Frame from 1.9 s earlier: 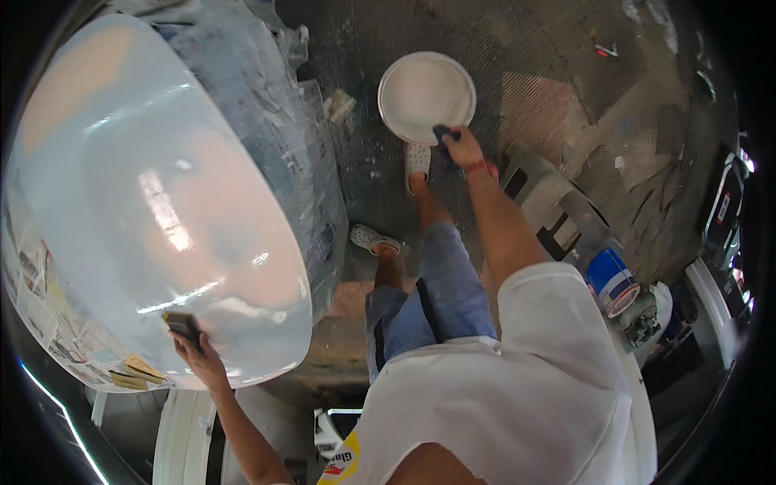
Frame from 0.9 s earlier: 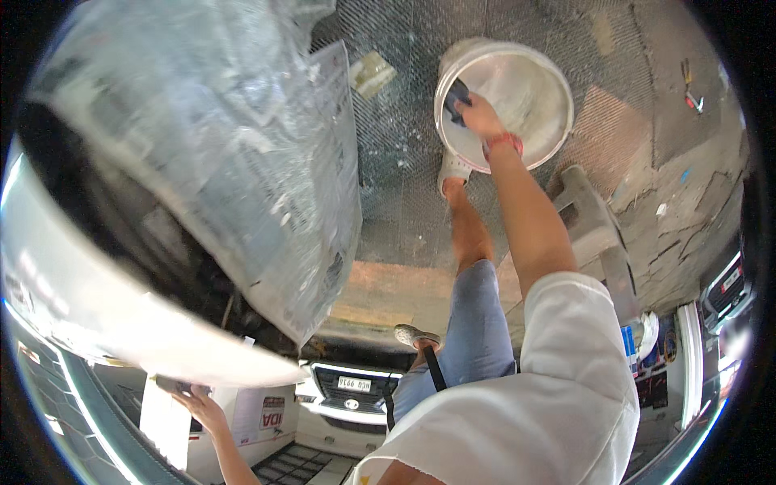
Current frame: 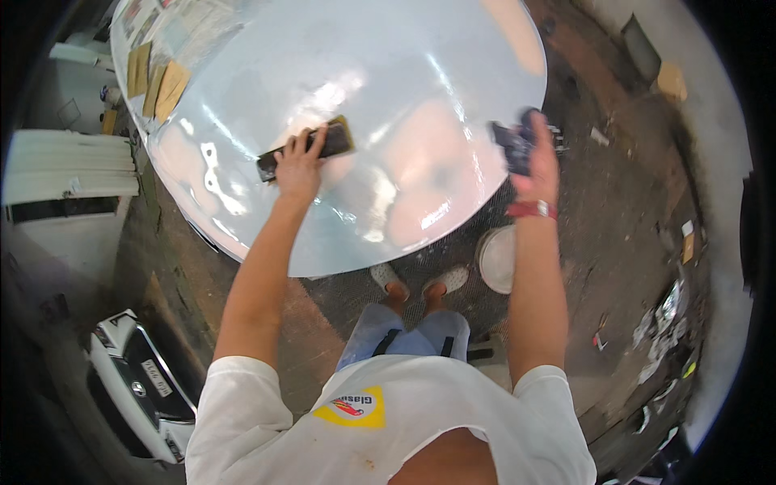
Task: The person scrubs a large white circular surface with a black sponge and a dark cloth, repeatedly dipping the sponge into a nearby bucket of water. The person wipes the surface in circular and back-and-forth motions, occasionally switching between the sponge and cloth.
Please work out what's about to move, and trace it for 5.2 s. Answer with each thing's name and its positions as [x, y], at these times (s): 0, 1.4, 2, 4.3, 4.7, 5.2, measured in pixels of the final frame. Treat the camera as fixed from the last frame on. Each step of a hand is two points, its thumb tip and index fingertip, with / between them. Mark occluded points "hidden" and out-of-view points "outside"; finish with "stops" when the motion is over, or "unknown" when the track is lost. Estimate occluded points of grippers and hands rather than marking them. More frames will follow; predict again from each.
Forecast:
black sanding sponge block: [306, 149] [333, 155] [308, 123] [345, 142] [372, 171] [364, 177]
dark cloth: [519, 142] [318, 27] stops
left hand: [321, 160]/[326, 124] [330, 255]/[274, 242] [333, 250]/[275, 244] unknown
right hand: [539, 117]/[521, 117] [336, 171]/[311, 158] [304, 139]/[278, 132] [335, 151]/[304, 141] [368, 178]/[335, 171] [359, 185]/[326, 177]

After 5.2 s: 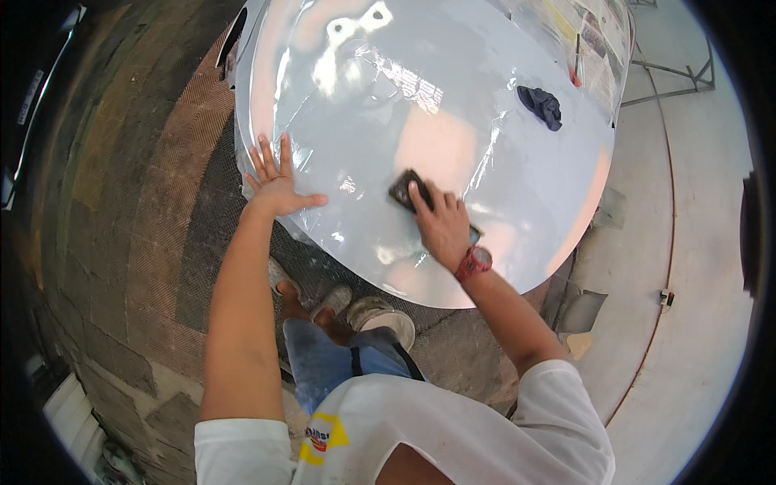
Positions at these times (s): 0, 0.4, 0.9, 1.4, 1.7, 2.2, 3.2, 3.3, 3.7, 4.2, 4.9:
black sanding sponge block: [434, 210] [437, 217] [444, 220] [460, 222] [472, 158] [472, 165] [448, 162] [445, 203] [435, 167] [431, 172] [463, 189]
right hand: [417, 205]/[414, 170] [419, 215]/[418, 179] [429, 218]/[430, 182] [445, 215]/[449, 179] [453, 163]/[463, 131] [460, 160]/[475, 130] [435, 164]/[428, 132] [434, 200]/[421, 169] [428, 171]/[415, 135] [422, 173]/[412, 139] [449, 192]/[446, 158]

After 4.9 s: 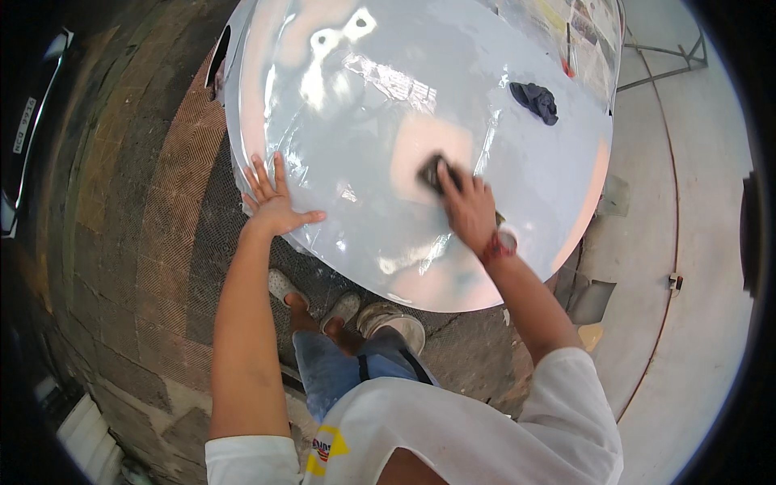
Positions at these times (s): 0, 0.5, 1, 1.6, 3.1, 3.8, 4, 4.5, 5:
black sanding sponge block: [461, 194] [469, 199] [473, 201] [468, 151] [412, 164] [402, 164] [380, 179] [387, 166] [363, 163]
left hand: [324, 221]/[272, 155] [321, 221]/[270, 155] [319, 220]/[267, 154] [319, 219]/[266, 154] [420, 179]/[440, 158] [414, 175]/[433, 158] [393, 188]/[416, 173] [402, 175]/[421, 156] [383, 165]/[397, 142]
right hand: [447, 198]/[441, 164] [452, 202]/[453, 165] [461, 205]/[462, 169] [454, 157]/[448, 123] [520, 276]/[519, 287] stops

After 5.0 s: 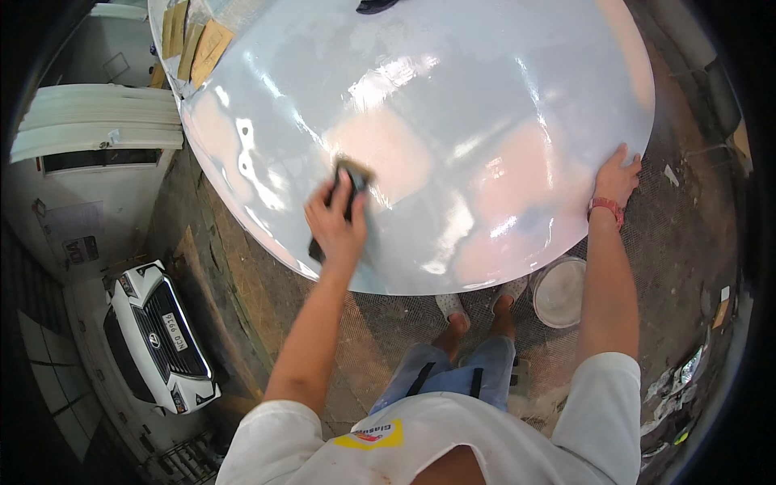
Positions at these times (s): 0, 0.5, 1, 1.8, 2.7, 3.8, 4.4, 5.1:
black sanding sponge block: [338, 211] [327, 203] [355, 201] [386, 188] [361, 152] [355, 225] [333, 223] [344, 140]
left hand: [360, 192]/[344, 169] [348, 187]/[333, 164] [382, 192]/[374, 166] [414, 173]/[409, 144] [391, 143]/[381, 115] [373, 203]/[357, 179] [352, 200]/[332, 178] [375, 130]/[364, 101]

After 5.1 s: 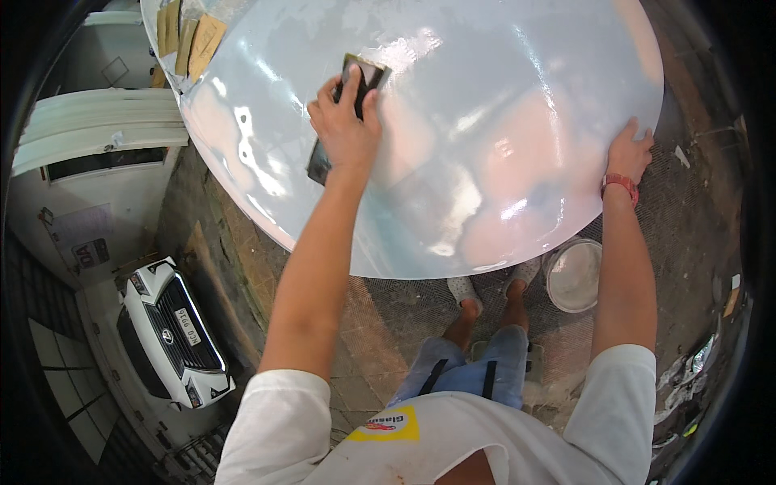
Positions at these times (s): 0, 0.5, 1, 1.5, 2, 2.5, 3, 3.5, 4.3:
black sanding sponge block: [347, 120] [356, 114] [363, 153] [379, 140] [363, 145] [347, 158] [331, 167] [312, 157] [385, 211]
left hand: [378, 109]/[365, 80] [388, 90]/[375, 64] [396, 146]/[392, 120] [420, 133]/[413, 104] [400, 136]/[389, 109] [381, 143]/[366, 118] [358, 148]/[338, 127] [337, 132]/[317, 113] [414, 194]/[408, 169]

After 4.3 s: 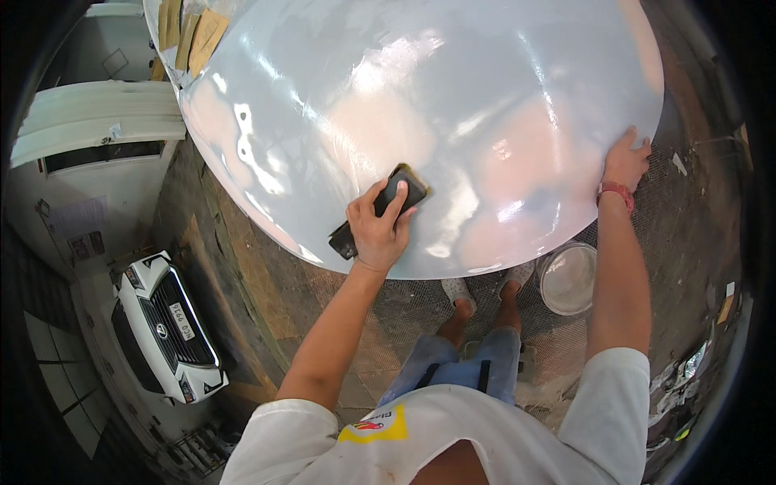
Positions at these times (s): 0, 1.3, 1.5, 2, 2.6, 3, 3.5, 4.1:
black sanding sponge block: [380, 212] [386, 144] [373, 216] [366, 216] [330, 190] [363, 222] [380, 211] [365, 189]
left hand: [408, 195]/[403, 171] [424, 137]/[418, 107] [402, 209]/[395, 186] [392, 198]/[379, 175] [354, 167]/[333, 146] [388, 207]/[377, 184] [414, 207]/[411, 182] [402, 186]/[399, 161]

